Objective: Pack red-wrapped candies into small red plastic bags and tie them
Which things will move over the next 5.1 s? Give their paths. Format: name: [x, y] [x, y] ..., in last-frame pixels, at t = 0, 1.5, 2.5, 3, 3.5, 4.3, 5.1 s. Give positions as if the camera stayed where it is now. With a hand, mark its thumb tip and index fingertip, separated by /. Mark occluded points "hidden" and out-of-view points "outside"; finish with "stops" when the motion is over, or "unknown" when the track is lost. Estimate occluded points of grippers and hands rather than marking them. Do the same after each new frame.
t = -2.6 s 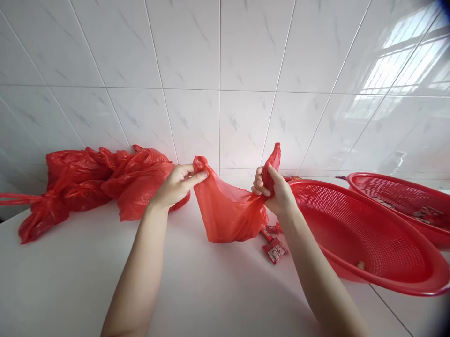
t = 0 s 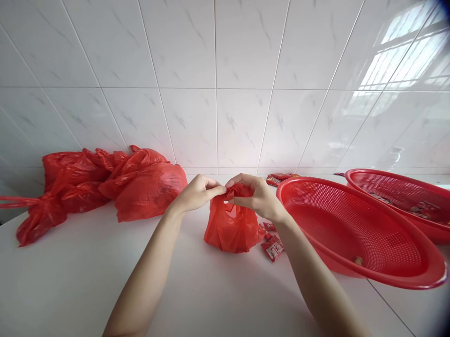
small filled red plastic bag: [232, 227] [225, 225] [230, 227] [223, 225] [226, 222] [225, 231] [227, 230]
left hand: [228, 189]/[228, 199] [210, 190]/[202, 197] [235, 184]/[233, 195] [217, 185]/[210, 185] unknown
right hand: [233, 200]/[228, 188] [262, 239]/[256, 236] [230, 208]/[236, 196] [231, 197]/[236, 207] [241, 211]/[237, 223] [227, 192]/[231, 206] [223, 200]/[228, 204]

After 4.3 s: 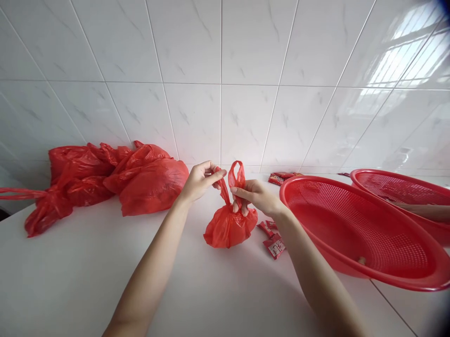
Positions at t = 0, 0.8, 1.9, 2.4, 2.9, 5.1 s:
small filled red plastic bag: [229, 227] [232, 226] hidden hidden outside outside
thin red plastic bag: hidden hidden hidden hidden [129, 160] [152, 132]
left hand: [228, 173]/[218, 176] [239, 182]/[231, 182] unknown
right hand: [232, 188]/[235, 203] [228, 196]/[231, 201] [267, 171]/[260, 171] [258, 177]/[252, 178] [254, 184]/[249, 185] [238, 206]/[231, 201]

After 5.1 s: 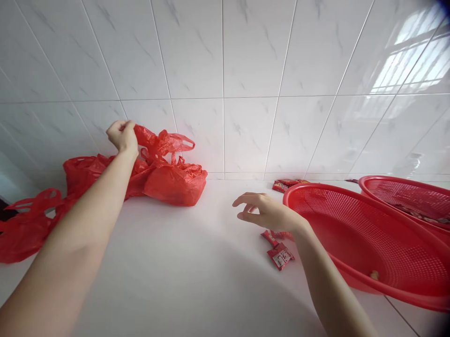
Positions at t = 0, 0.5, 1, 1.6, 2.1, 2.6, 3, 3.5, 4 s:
thin red plastic bag: [160, 144] [191, 156] [232, 206] [257, 214] [244, 188] [236, 203] [235, 233] [230, 228] [223, 220]
left hand: [133, 123]/[133, 125] [171, 134]/[164, 123] [211, 180]/[207, 177] [249, 209]/[242, 189] [217, 194]/[229, 195] [214, 198]/[216, 182] [212, 214]/[232, 197] [228, 216]/[232, 224] [199, 228]/[213, 210]
right hand: [240, 215]/[233, 210] [243, 183]/[246, 169] [259, 174]/[262, 178] [260, 175]/[264, 180] [263, 177]/[271, 178] [258, 204]/[249, 174] [248, 228]/[240, 234] [242, 238]/[246, 236] [246, 228]/[244, 216]

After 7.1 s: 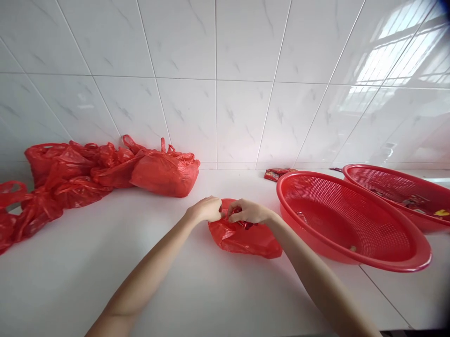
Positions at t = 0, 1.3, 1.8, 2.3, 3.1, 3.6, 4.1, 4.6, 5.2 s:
thin red plastic bag: [244, 234] [239, 224] [235, 221] [237, 226] [238, 222] [240, 225] [240, 225] [240, 225] [234, 221]
handful of red-wrapped candies: [240, 218] [248, 213] [238, 210] [238, 229] stops
small red candy with white label: hidden hidden hidden hidden [232, 214] [249, 200] [255, 203] [255, 204] [237, 217]
left hand: [224, 218]/[217, 221] [219, 248]/[219, 233] [229, 236]/[219, 226] [219, 225]/[230, 219] [225, 213]/[229, 215] [243, 206]/[245, 198] [248, 208]/[249, 199] [252, 204]/[252, 200] [236, 233]/[226, 232]
right hand: [232, 222]/[230, 221] [237, 201]/[241, 206] [237, 186]/[236, 192] [236, 204]/[231, 203] [238, 220]/[234, 210] [254, 205]/[254, 199] [262, 210]/[261, 199] [262, 210]/[263, 200] [248, 215]/[246, 211]

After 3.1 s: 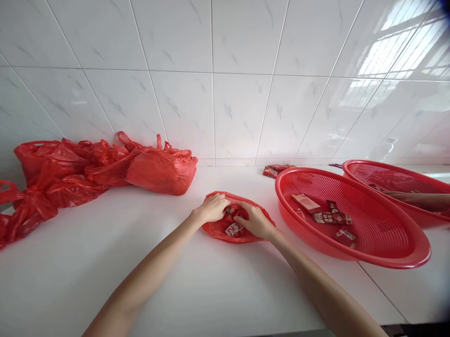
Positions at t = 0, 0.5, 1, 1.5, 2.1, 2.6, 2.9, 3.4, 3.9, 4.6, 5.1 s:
thin red plastic bag: [236, 220] [237, 224] [237, 224] [237, 224] [232, 219] [237, 220] [239, 216] [237, 217] [234, 214] [235, 212] [235, 204]
handful of red-wrapped candies: [233, 228] [233, 228] [233, 228] [233, 228] [233, 228] [235, 222] [232, 213] stops
small red candy with white label: [230, 212] [247, 198] [252, 201] [253, 202] [235, 215] hidden hidden hidden hidden hidden hidden
left hand: [223, 211]/[227, 213] [240, 204]/[243, 196] [245, 206]/[246, 197] [249, 202]/[249, 198] [234, 230]/[224, 230] [228, 228]/[225, 225] [224, 218]/[227, 204] [229, 222]/[235, 202] [224, 212]/[235, 211] [217, 223]/[228, 196] [211, 219]/[228, 187]
right hand: [236, 217]/[232, 207] [252, 203]/[252, 197] [259, 208]/[259, 197] [260, 208]/[261, 197] [246, 212]/[244, 208] [244, 224]/[236, 214] [241, 228]/[236, 206] [240, 234]/[240, 203] [242, 224]/[239, 214] [243, 228]/[242, 204] [242, 221]/[244, 198]

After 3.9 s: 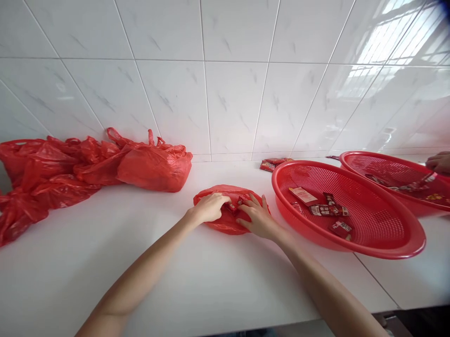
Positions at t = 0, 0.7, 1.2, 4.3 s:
thin red plastic bag: [231, 210] [232, 208] [231, 200] [240, 204]
left hand: [220, 208]/[231, 206] [213, 220]/[224, 192] [206, 216]/[223, 183] [223, 220]/[229, 222]
right hand: [239, 219]/[235, 209] [240, 223]/[239, 200] [239, 216]/[240, 193] unknown

